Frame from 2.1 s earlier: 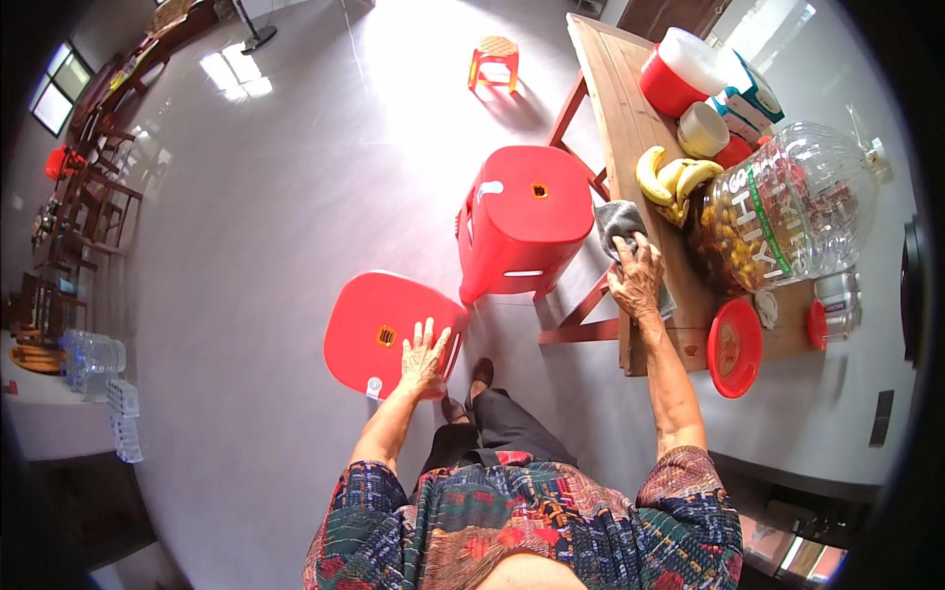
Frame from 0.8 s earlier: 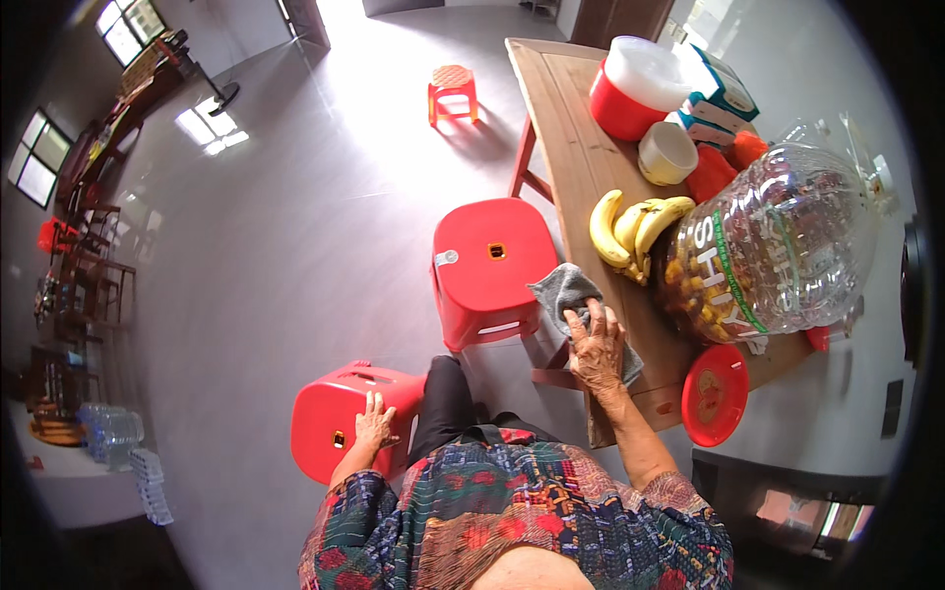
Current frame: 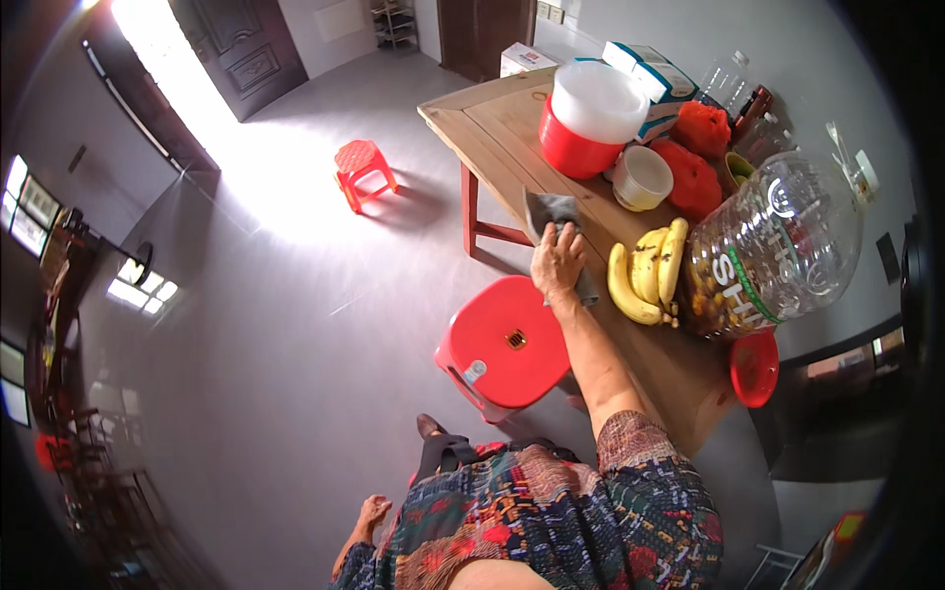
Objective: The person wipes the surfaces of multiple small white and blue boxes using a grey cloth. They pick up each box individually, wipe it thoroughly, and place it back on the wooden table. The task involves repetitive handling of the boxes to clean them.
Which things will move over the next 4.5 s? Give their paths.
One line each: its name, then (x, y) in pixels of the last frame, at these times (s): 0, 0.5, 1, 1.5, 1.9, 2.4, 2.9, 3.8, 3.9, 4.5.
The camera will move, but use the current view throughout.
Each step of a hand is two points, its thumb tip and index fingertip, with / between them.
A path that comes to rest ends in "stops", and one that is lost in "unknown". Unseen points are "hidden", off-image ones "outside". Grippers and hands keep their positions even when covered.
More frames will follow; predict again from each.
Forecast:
grey cloth: (554, 218) (600, 204) (510, 168) (515, 129) (518, 107) (447, 114) (572, 103) (450, 111) (447, 114) (564, 110)
left hand: (392, 500)/(385, 493) (325, 468)/(323, 464) (314, 425)/(316, 424) (320, 292)/(323, 291) (313, 264)/(317, 267) (427, 119)/(429, 104) (455, 133)/(462, 114) (416, 112)/(422, 122) (411, 114)/(417, 123) (417, 107)/(421, 114)
right hand: (545, 245)/(555, 225) (588, 215)/(606, 209) (505, 194)/(513, 175) (505, 146)/(517, 133) (503, 120)/(513, 112) (443, 130)/(445, 112) (568, 114)/(579, 103) (436, 126)/(444, 110) (433, 131)/(440, 114) (551, 117)/(565, 113)

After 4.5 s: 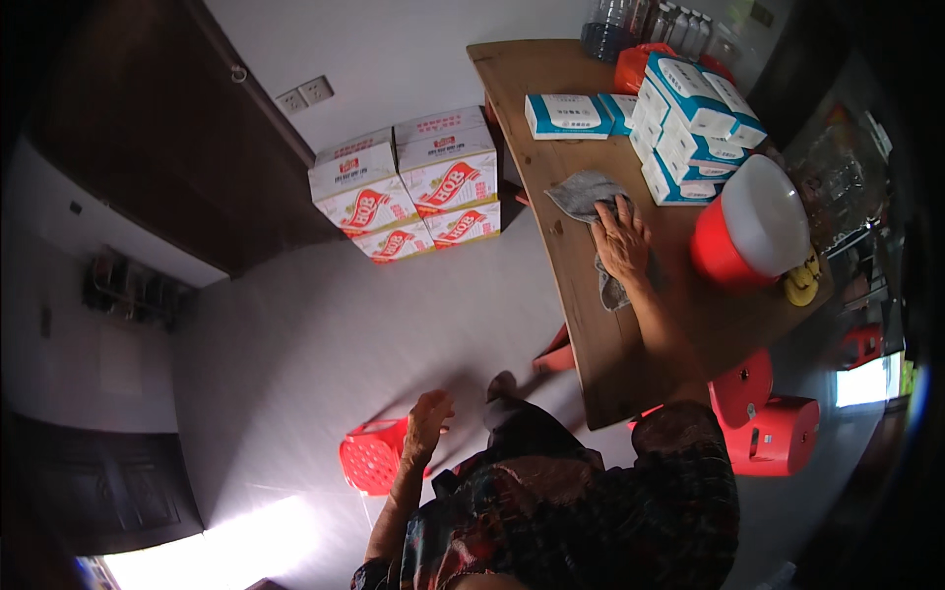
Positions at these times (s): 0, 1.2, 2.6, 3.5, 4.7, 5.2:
grey cloth: (594, 202) (609, 213) (627, 183) (588, 142) (582, 116) (537, 152)
white and blue tissue box: (567, 115) (568, 108) (566, 137) (513, 132) (511, 118) (530, 93)
left hand: (447, 400)/(446, 393) (557, 147)/(541, 92) (539, 170)/(551, 125) (526, 130)/(533, 142) (525, 104)/(533, 128) (535, 87)/(549, 101)
right hand: (594, 226)/(598, 205) (602, 213)/(619, 208) (613, 174)/(629, 192) (547, 128)/(579, 148) (547, 129)/(550, 137) (530, 149)/(552, 152)

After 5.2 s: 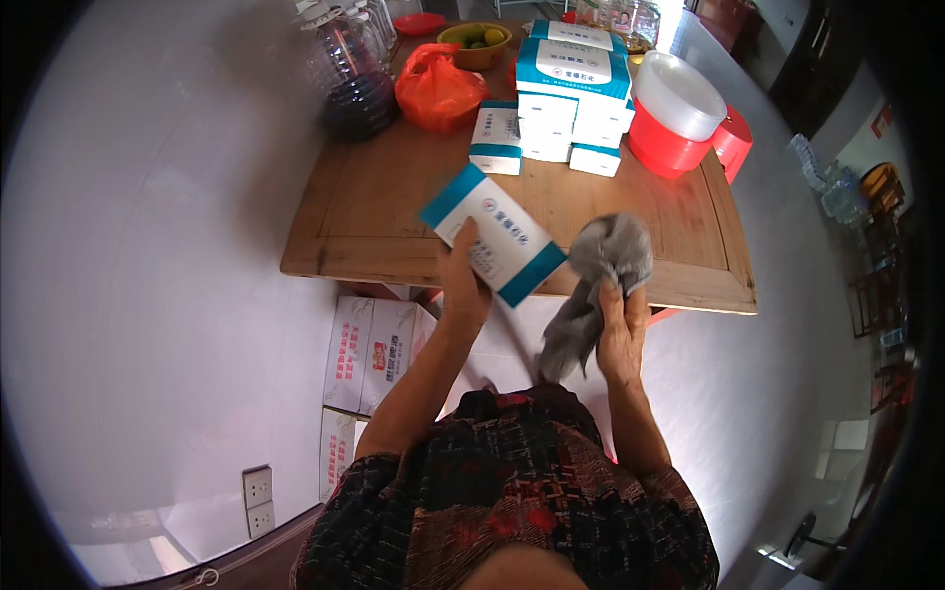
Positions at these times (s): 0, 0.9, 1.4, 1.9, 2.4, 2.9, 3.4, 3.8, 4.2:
grey cloth: (602, 273) (653, 194) (576, 268) (528, 225) (532, 231) (529, 227) (557, 218) (630, 150) (642, 212)
white and blue tissue box: (493, 235) (627, 234) (525, 198) (369, 186) (344, 154) stops
white and blue tissue box: (573, 68) (573, 68) (573, 68) (573, 68) (573, 68) (573, 68) (579, 68) (592, 89) (597, 230)
left hand: (473, 222)/(484, 217) (614, 204)/(607, 207) (498, 192)/(494, 204) (344, 180)/(348, 200) (322, 149)/(327, 176) (468, 117)/(431, 101) (558, 63)/(540, 57) (574, 97)/(536, 68) (565, 218)/(544, 201)
right hand: (603, 280)/(601, 257) (651, 241)/(654, 212) (572, 239)/(567, 228) (546, 245)/(542, 225) (552, 254)/(545, 230) (547, 257)/(543, 231) (575, 236)/(577, 225) (643, 128)/(646, 117) (610, 239)/(620, 228)

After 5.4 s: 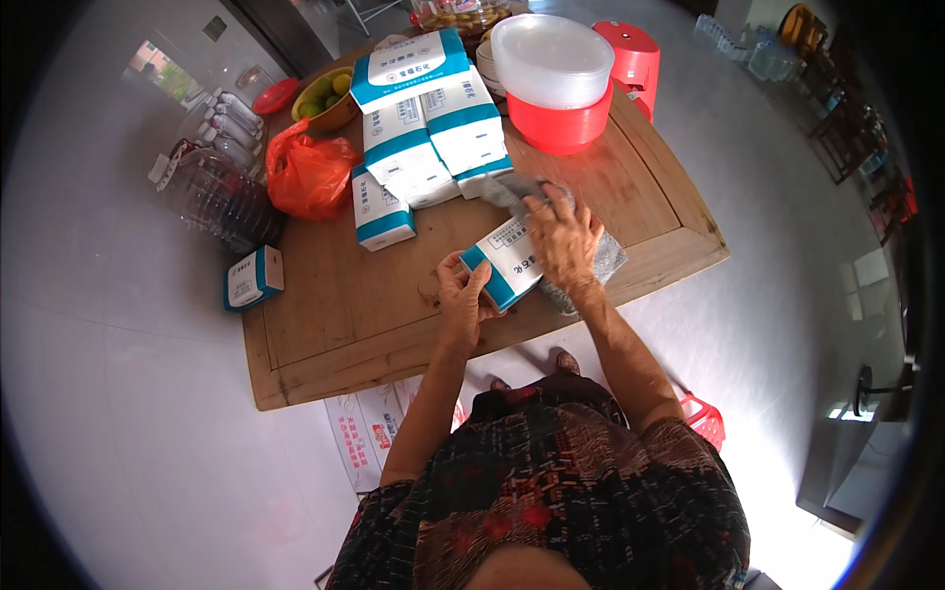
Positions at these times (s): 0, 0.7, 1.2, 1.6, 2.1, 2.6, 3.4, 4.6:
grey cloth: (569, 236) (490, 265) (596, 190) (624, 233) (569, 253) (541, 223) (503, 334) (493, 257)
white and blue tissue box: (509, 261) (519, 236) (565, 266) (557, 299) (512, 298) (504, 327) (524, 364) (416, 285)
left hand: (487, 263)/(469, 254) (493, 280)/(496, 252) (532, 260)/(554, 252) (545, 278)/(560, 262) (474, 291)/(519, 255) (509, 335)/(515, 293) (545, 380)/(533, 310) (399, 280)/(400, 268)
right hand: (531, 222)/(532, 202) (512, 312)/(506, 277) (636, 194)/(600, 184) (598, 255)/(611, 217) (571, 243)/(554, 214) (534, 303)/(532, 251) (551, 353)/(527, 320) (481, 290)/(482, 268)

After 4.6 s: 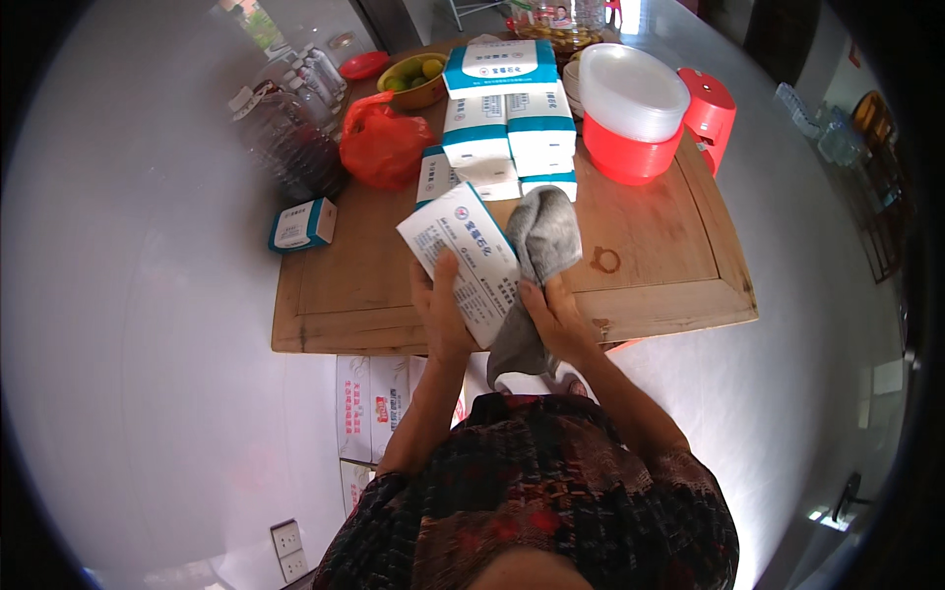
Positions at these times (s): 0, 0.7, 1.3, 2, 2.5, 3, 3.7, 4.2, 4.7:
grey cloth: (540, 258) (547, 296) (501, 268) (483, 241) (505, 279) (527, 264) (534, 268) (533, 264) (527, 260)
white and blue tissue box: (465, 263) (462, 244) (469, 242) (482, 320) (437, 279) (331, 248) (297, 218) (291, 212) (291, 212)
white and blue tissue box: (436, 174) (436, 174) (436, 174) (436, 174) (436, 174) (436, 174) (436, 174) (436, 174) (427, 224)
left hand: (449, 256)/(452, 246) (426, 249)/(455, 227) (471, 296)/(479, 262) (490, 322)/(492, 290) (425, 301)/(440, 273) (317, 259)/(330, 254) (290, 212)/(296, 226) (445, 215)/(388, 184) (459, 268)/(399, 237)
right hand: (522, 286)/(527, 267) (560, 246)/(536, 236) (495, 310)/(485, 276) (485, 292)/(485, 259) (492, 297)/(493, 277) (518, 294)/(525, 283) (529, 302)/(530, 280) (527, 305)/(533, 288) (516, 286)/(522, 264)

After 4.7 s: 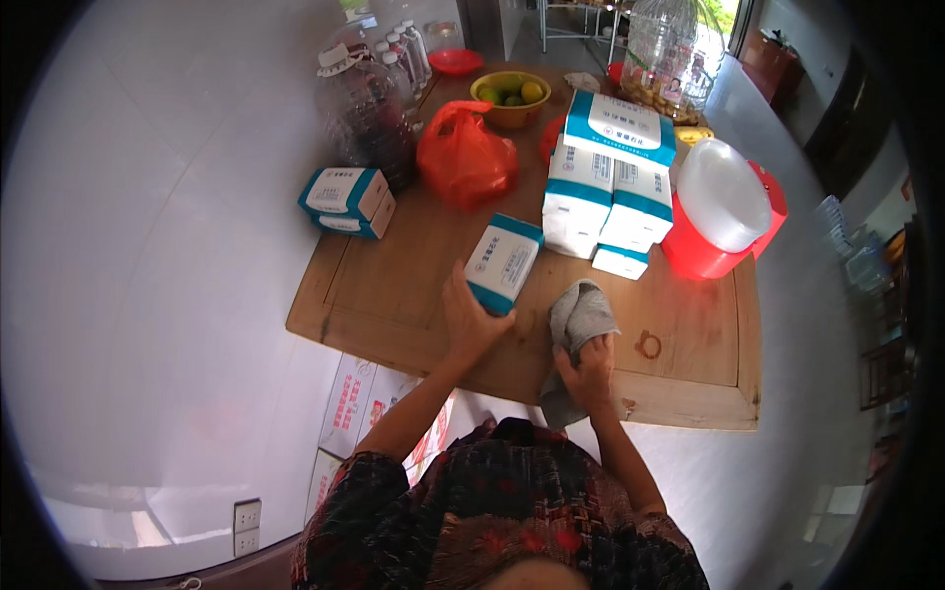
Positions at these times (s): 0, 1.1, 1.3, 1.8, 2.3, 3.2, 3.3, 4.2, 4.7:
grey cloth: (580, 324) (550, 364) (577, 339) (571, 351) (626, 327) (614, 290) (607, 316) (574, 329) (631, 321)
white and blue tissue box: (502, 263) (585, 339) (575, 349) (589, 341) (588, 348) (568, 337) (562, 319) (581, 386) (589, 358)
left hand: (509, 309)/(461, 261) (535, 395)/(524, 337) (557, 402)/(521, 327) (557, 397)/(538, 331) (582, 329)/(569, 331) (534, 319)/(568, 327) (530, 312)/(566, 321) (576, 396)/(577, 341) (580, 373)/(582, 314)
right hand: (563, 346)/(574, 326) (515, 375)/(520, 355) (550, 344)/(559, 325) (553, 368)/(560, 344) (623, 334)/(633, 320) (631, 303)/(614, 290) (607, 319)/(588, 312) (602, 360)/(608, 306) (622, 370)/(626, 340)

